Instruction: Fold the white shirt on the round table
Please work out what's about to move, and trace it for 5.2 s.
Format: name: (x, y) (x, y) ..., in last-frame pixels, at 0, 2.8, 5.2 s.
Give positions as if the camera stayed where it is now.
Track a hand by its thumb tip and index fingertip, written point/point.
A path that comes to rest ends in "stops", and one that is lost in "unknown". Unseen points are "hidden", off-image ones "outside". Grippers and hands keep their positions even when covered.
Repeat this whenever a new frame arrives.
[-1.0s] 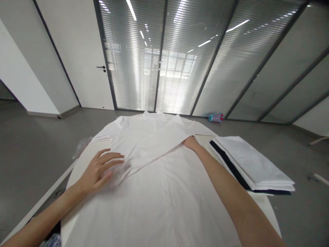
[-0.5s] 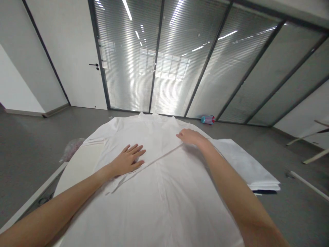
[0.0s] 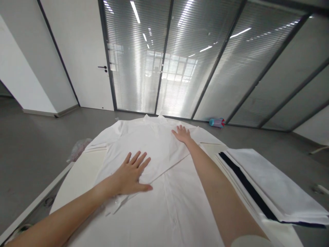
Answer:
white shirt: (159, 177) hidden (163, 189)
right hand: (172, 131)/(177, 127) (182, 140)/(182, 137) (220, 180)/(216, 173)

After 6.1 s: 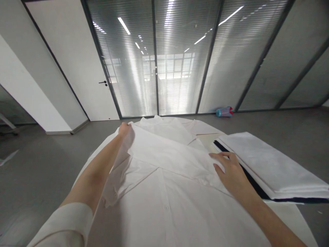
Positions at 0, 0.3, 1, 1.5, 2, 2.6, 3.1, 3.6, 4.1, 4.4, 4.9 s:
left hand: (131, 125)/(130, 128) (125, 127)/(123, 125) (132, 129)/(129, 124) unknown
right hand: (215, 163)/(209, 156) (211, 166)/(207, 155) (211, 163)/(208, 159) (210, 165)/(207, 162) (209, 166)/(205, 163) (208, 168)/(205, 163) (207, 168)/(205, 163) (208, 167)/(204, 163) (186, 149)/(187, 150) stops

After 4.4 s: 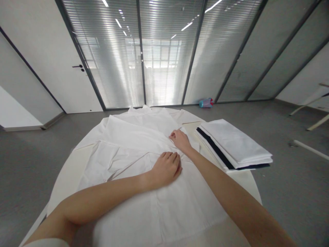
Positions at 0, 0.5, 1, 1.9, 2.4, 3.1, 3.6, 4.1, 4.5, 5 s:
left hand: (182, 168)/(181, 159) (182, 170)/(182, 158) (186, 174)/(184, 162) (184, 173)/(188, 162) (176, 151)/(181, 150) (179, 159)/(179, 144) (178, 157)/(179, 144) (179, 158)/(179, 143) (178, 156)/(180, 145) (175, 149)/(175, 146)
right hand: (170, 136)/(172, 137) (171, 135)/(172, 136) (176, 139)/(177, 139) (189, 151)/(185, 152) (191, 148)/(184, 147) (188, 162)/(182, 150) (190, 154)/(187, 158) (191, 160)/(187, 155) (184, 153)/(179, 145) (182, 149)/(183, 151)

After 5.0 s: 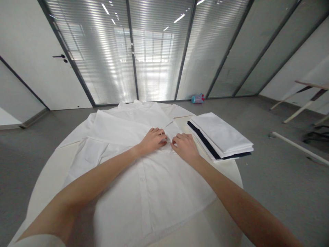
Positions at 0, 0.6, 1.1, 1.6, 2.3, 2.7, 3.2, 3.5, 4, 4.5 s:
left hand: (166, 143)/(166, 140) (159, 140)/(157, 142) (148, 138)/(148, 138) (136, 135)/(137, 136) unknown
right hand: (172, 142)/(174, 144) (174, 143)/(173, 145) (171, 146)/(174, 148) (166, 149)/(164, 141) (170, 144)/(168, 145) (166, 145)/(165, 134) (165, 153)/(162, 140) (169, 143)/(170, 133) (169, 146)/(170, 135) (169, 146)/(170, 136)

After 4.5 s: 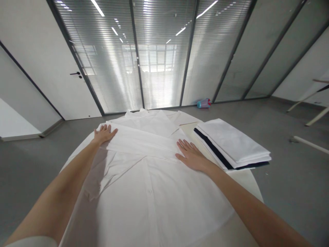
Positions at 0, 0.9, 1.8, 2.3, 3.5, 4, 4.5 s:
left hand: (117, 130)/(111, 126) (130, 124)/(124, 121) (181, 132)/(182, 125) (136, 142)/(138, 133) (130, 116)/(127, 112) (126, 122)/(129, 121) (125, 120)/(130, 120)
right hand: (176, 154)/(176, 143) (175, 154)/(176, 143) (175, 154)/(177, 143) (176, 154)/(176, 143) (176, 160)/(177, 147) (160, 131)/(159, 129) (140, 124)/(140, 119)

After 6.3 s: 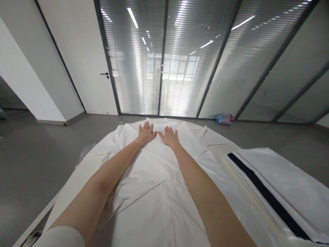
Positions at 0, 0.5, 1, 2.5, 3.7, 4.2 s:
white shirt: (164, 187) (166, 186) (165, 187) (165, 186) (165, 194) (165, 194)
left hand: (156, 131)/(153, 124) (152, 130)/(147, 123) (155, 132)/(156, 126) (158, 134)/(158, 135) (148, 160)/(151, 160) (109, 241)/(124, 213)
right hand: (159, 131)/(165, 127) (158, 132)/(162, 127) (158, 132)/(163, 128) (166, 128)/(165, 123) (182, 151)/(179, 153) (232, 224)/(221, 203)

